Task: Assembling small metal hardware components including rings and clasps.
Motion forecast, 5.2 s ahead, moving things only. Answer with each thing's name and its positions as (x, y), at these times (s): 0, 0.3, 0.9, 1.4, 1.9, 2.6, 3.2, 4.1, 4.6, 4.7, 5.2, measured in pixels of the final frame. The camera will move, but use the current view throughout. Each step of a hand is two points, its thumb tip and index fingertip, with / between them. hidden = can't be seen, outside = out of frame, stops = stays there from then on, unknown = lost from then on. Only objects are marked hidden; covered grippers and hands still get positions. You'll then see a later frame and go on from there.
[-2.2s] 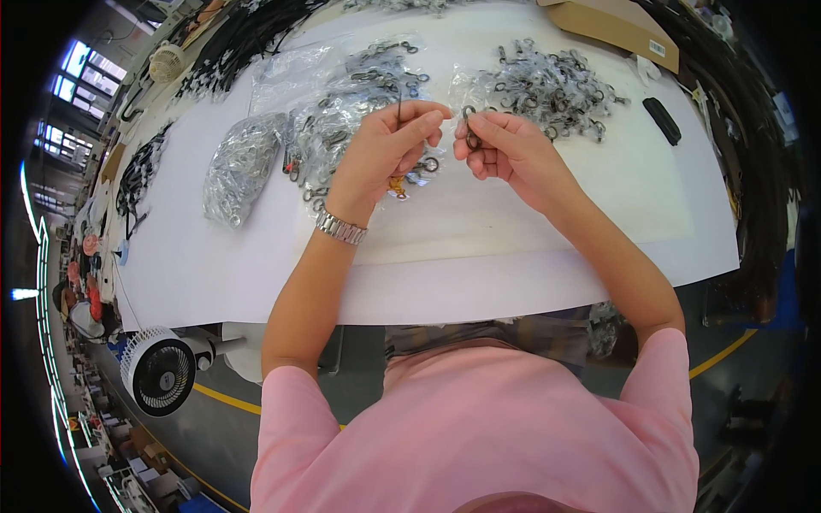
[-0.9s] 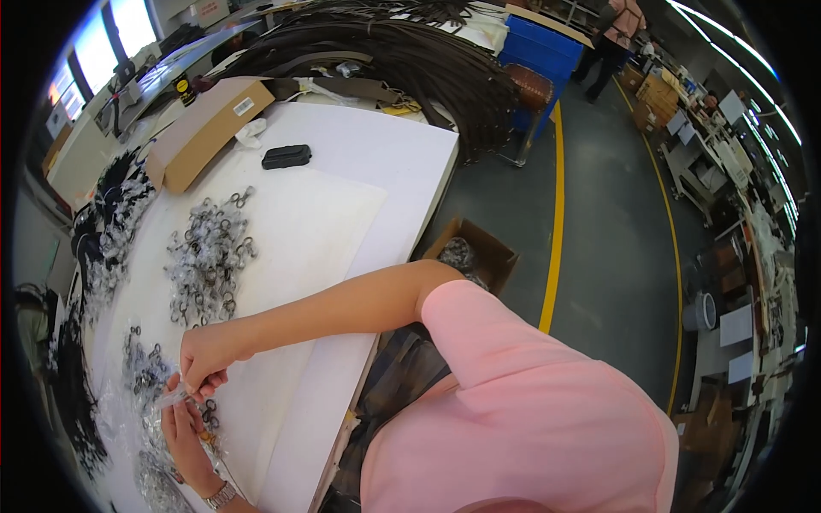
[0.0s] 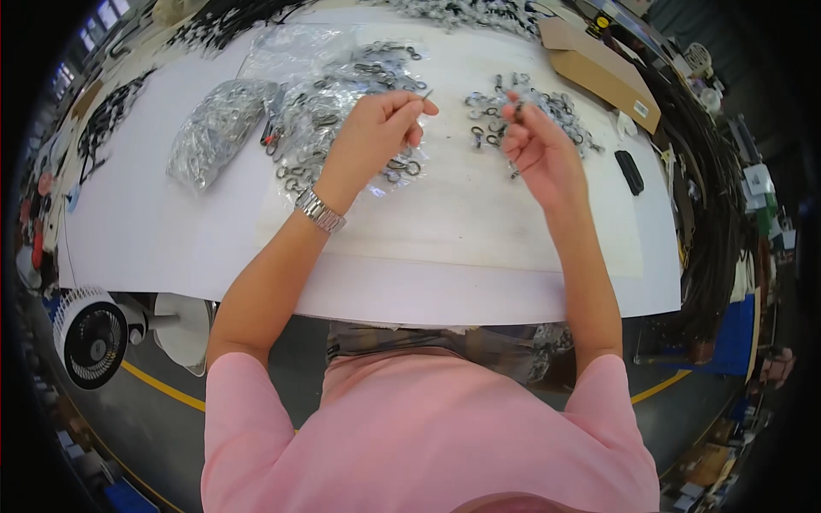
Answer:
thin metal pick tool with orange charm: (423, 100) (364, 92) (360, 90) (364, 87) (373, 89) (343, 107) (375, 114) (404, 129) (388, 123) (384, 123) (377, 125)
dark metal swivel clasp: hidden hidden (402, 127) (407, 116) (415, 108) (392, 114) (402, 113) (437, 134) (433, 141) (431, 138) (428, 132)
small clear plastic sleeve: hidden hidden (404, 123) (412, 115) (418, 106) (394, 115) (414, 95) (441, 138) (449, 136) (444, 138) (442, 136)
left hand: (414, 109)/(428, 110) (366, 80)/(384, 86) (374, 83)/(369, 93) (387, 104)/(376, 114) (399, 97)/(391, 110) (377, 102)/(380, 107) (405, 115)/(408, 120) (437, 144)/(438, 142) (430, 130)/(438, 133) (427, 128)/(433, 128) (421, 125)/(422, 124)
right hand: (523, 110)/(503, 104) (416, 133)/(422, 112) (406, 105)/(404, 110) (401, 111)/(400, 115) (415, 104)/(413, 105) (407, 99)/(408, 113) (413, 85)/(410, 93) (459, 118)/(436, 122) (471, 121)/(450, 130) stops

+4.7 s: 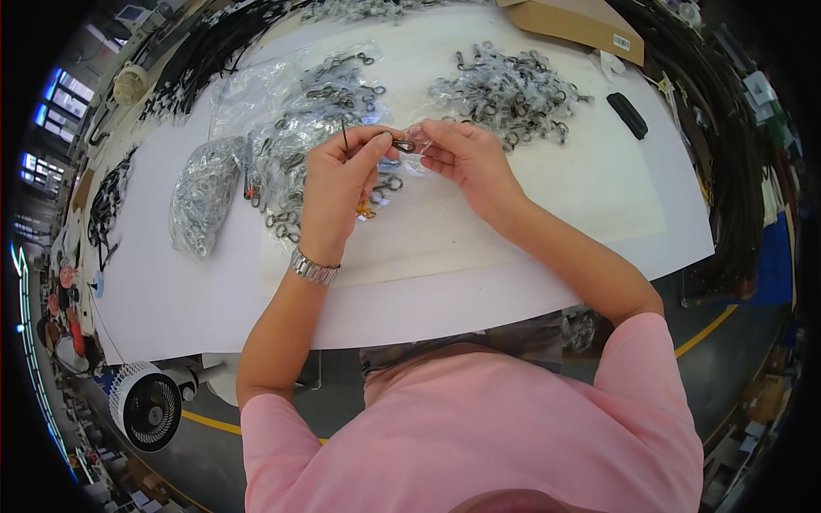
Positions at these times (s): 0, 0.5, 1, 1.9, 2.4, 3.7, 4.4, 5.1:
thin metal pick tool with orange charm: (346, 145) (341, 149) (356, 154) (347, 155) (356, 151) (331, 148) (319, 135) (308, 125)
dark metal swivel clasp: (399, 145) (395, 140) (406, 137) (387, 170) (389, 170) (400, 166) (407, 151) hidden
small clear plastic sleeve: (417, 139) (414, 137) (410, 140) (383, 163) hidden hidden (399, 153) hidden
left hand: (390, 137)/(399, 134) (383, 135)/(388, 132) (398, 144)/(393, 157) (383, 151)/(383, 153) (391, 153)/(384, 161) (362, 153)/(371, 150) (400, 162)/(411, 141) (312, 107)/(332, 102)
right hand: (433, 120)/(418, 131) (434, 117)/(416, 130) (430, 122)/(405, 124) (386, 170)/(387, 184) (397, 175)/(403, 196) (411, 166)/(405, 177) (419, 155)/(415, 168) (409, 144)/(411, 126)

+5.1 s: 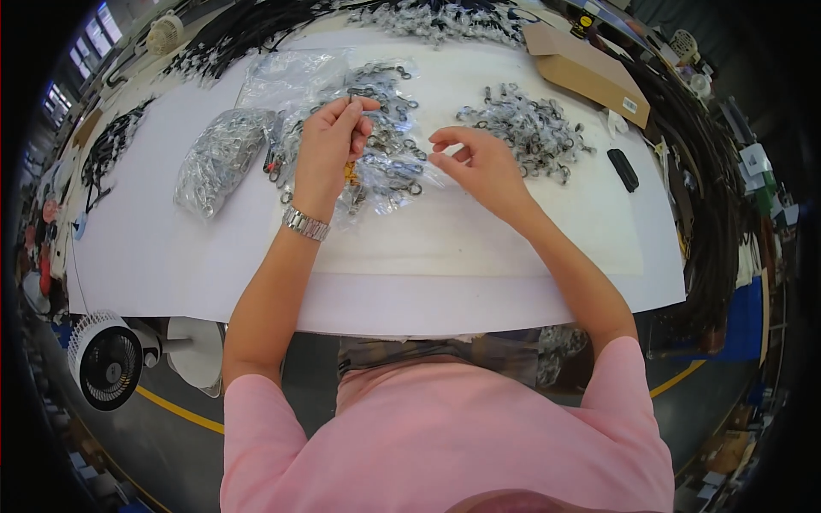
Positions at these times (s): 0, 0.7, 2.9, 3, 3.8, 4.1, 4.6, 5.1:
thin metal pick tool with orange charm: (351, 118) (362, 120) (387, 136) (387, 140) (408, 158) (407, 157) stops
dark metal swivel clasp: hidden hidden (431, 151) (431, 152) (445, 156) (444, 152) (442, 151) (446, 174)
small clear plastic sleeve: hidden hidden (432, 151) (432, 152) (455, 129) (451, 131) (465, 137) (461, 146)
left hand: (361, 102)/(378, 103) (375, 118)/(389, 126) (418, 129)/(416, 145) (420, 134)/(418, 148) (439, 162)/(444, 170) (439, 161)/(446, 167) (434, 155)/(441, 159) (435, 155)/(429, 172)
right hand: (437, 158)/(440, 144) (398, 191)/(408, 185) (443, 145)/(441, 147) (444, 145)/(440, 147) (463, 124)/(460, 139) (466, 126)/(450, 135) (453, 147)/(446, 141) (460, 181)/(453, 176)

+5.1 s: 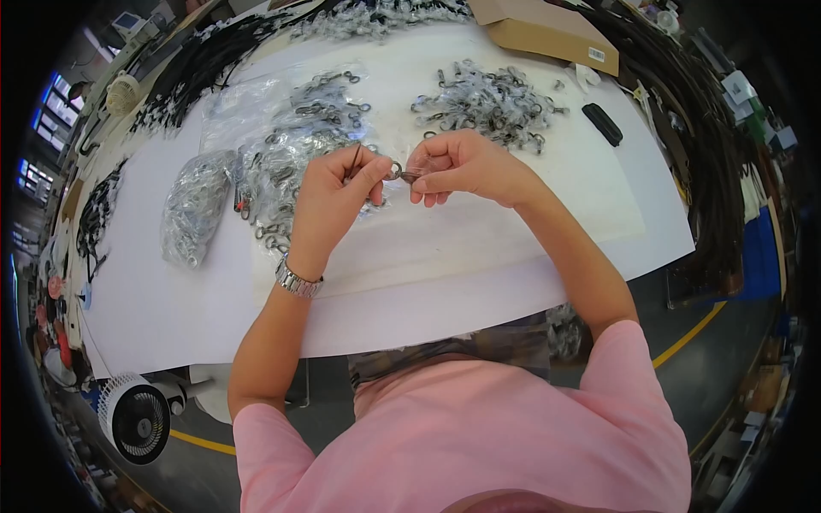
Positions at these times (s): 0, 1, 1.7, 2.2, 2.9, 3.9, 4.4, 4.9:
thin metal pick tool with orange charm: (354, 163) (360, 167) (376, 167) (349, 159) (333, 162) (351, 168) (354, 152) (357, 158)
dark metal swivel clasp: (403, 173) (409, 142) (403, 182) (386, 163) (386, 154) (399, 149) (403, 167) (410, 172)
small clear plastic sleeve: (413, 141) (410, 160) (404, 159) (416, 158) (412, 148) (401, 150) (395, 148) (381, 154)
left hand: (386, 157)/(385, 175) (398, 159)/(395, 144) (407, 168)/(413, 175) (389, 162)/(395, 159) (373, 148)/(375, 146) (387, 150)/(390, 166) (385, 150)/(395, 158) (395, 154)/(396, 157)
right hand: (418, 178)/(411, 173) (407, 136)/(391, 146) (421, 128)/(392, 141) (430, 130)/(406, 144) (430, 126)/(412, 145) (419, 138)/(391, 144) (412, 147)/(400, 170) (410, 159)/(398, 185)

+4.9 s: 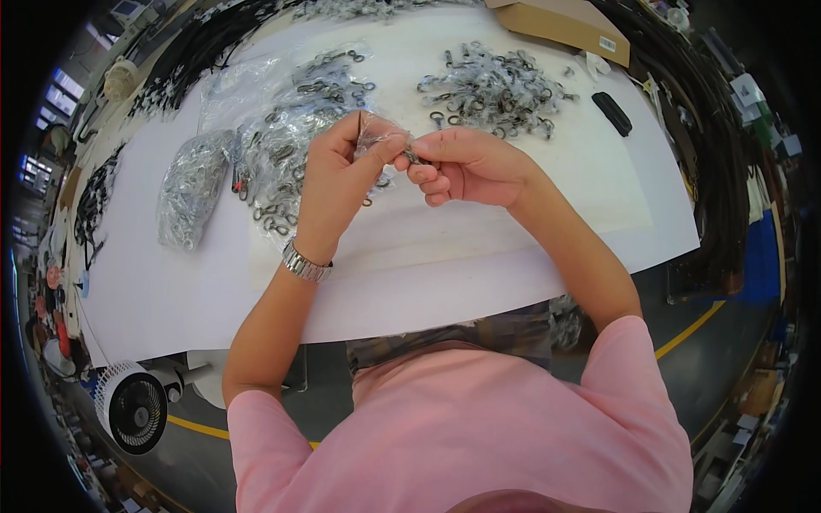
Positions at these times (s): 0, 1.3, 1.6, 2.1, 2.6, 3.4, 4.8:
thin metal pick tool with orange charm: (358, 139) (379, 160) (374, 157) (350, 140) (320, 151) (312, 139) (347, 134)
dark metal swivel clasp: (413, 154) (402, 151) (395, 149) hidden hidden hidden hidden
small clear plastic sleeve: (384, 135) (392, 155) (386, 149) hidden hidden hidden hidden
left hand: (398, 135)/(399, 138) (383, 160)/(401, 139) (391, 155)/(401, 140) (355, 125)/(372, 129) (325, 113)/(341, 116) (317, 116)/(330, 117) (373, 141)/(374, 150)
right hand: (414, 140)/(400, 167) (405, 150)/(407, 170) (401, 148)/(400, 163) (498, 81)/(476, 83) (368, 185)/(367, 174) (374, 174)/(370, 159) (393, 152)/(384, 143)

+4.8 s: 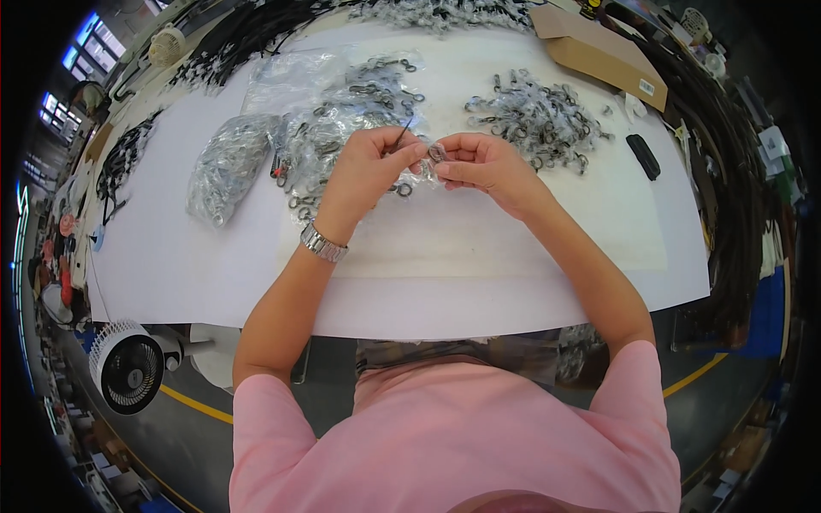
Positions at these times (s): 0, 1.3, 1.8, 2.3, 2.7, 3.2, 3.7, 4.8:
thin metal pick tool with orange charm: (399, 137) (401, 158) (405, 157) (419, 160) (422, 167) (428, 165) (425, 159) (417, 149)
dark metal swivel clasp: (434, 155) (435, 167) (435, 166) (446, 161) (450, 164) (454, 158) (446, 165) (448, 155)
small clear plastic sleeve: (428, 163) (434, 182) (434, 170) (442, 153) (450, 159) (465, 152) (457, 146) (440, 152)
left hand: (423, 148)/(422, 157) (427, 162)/(425, 176) (429, 160)/(422, 173) (442, 156)/(444, 171) (447, 171)/(451, 183) (447, 170)/(451, 183) (445, 166)/(452, 181) (444, 163)/(444, 141)
right hand: (440, 163)/(432, 152) (441, 150)/(435, 158) (440, 147)/(437, 170) (456, 139)/(451, 158) (460, 142)/(460, 164) (465, 132)/(464, 146) (471, 123)/(465, 130) (463, 145)/(451, 159)

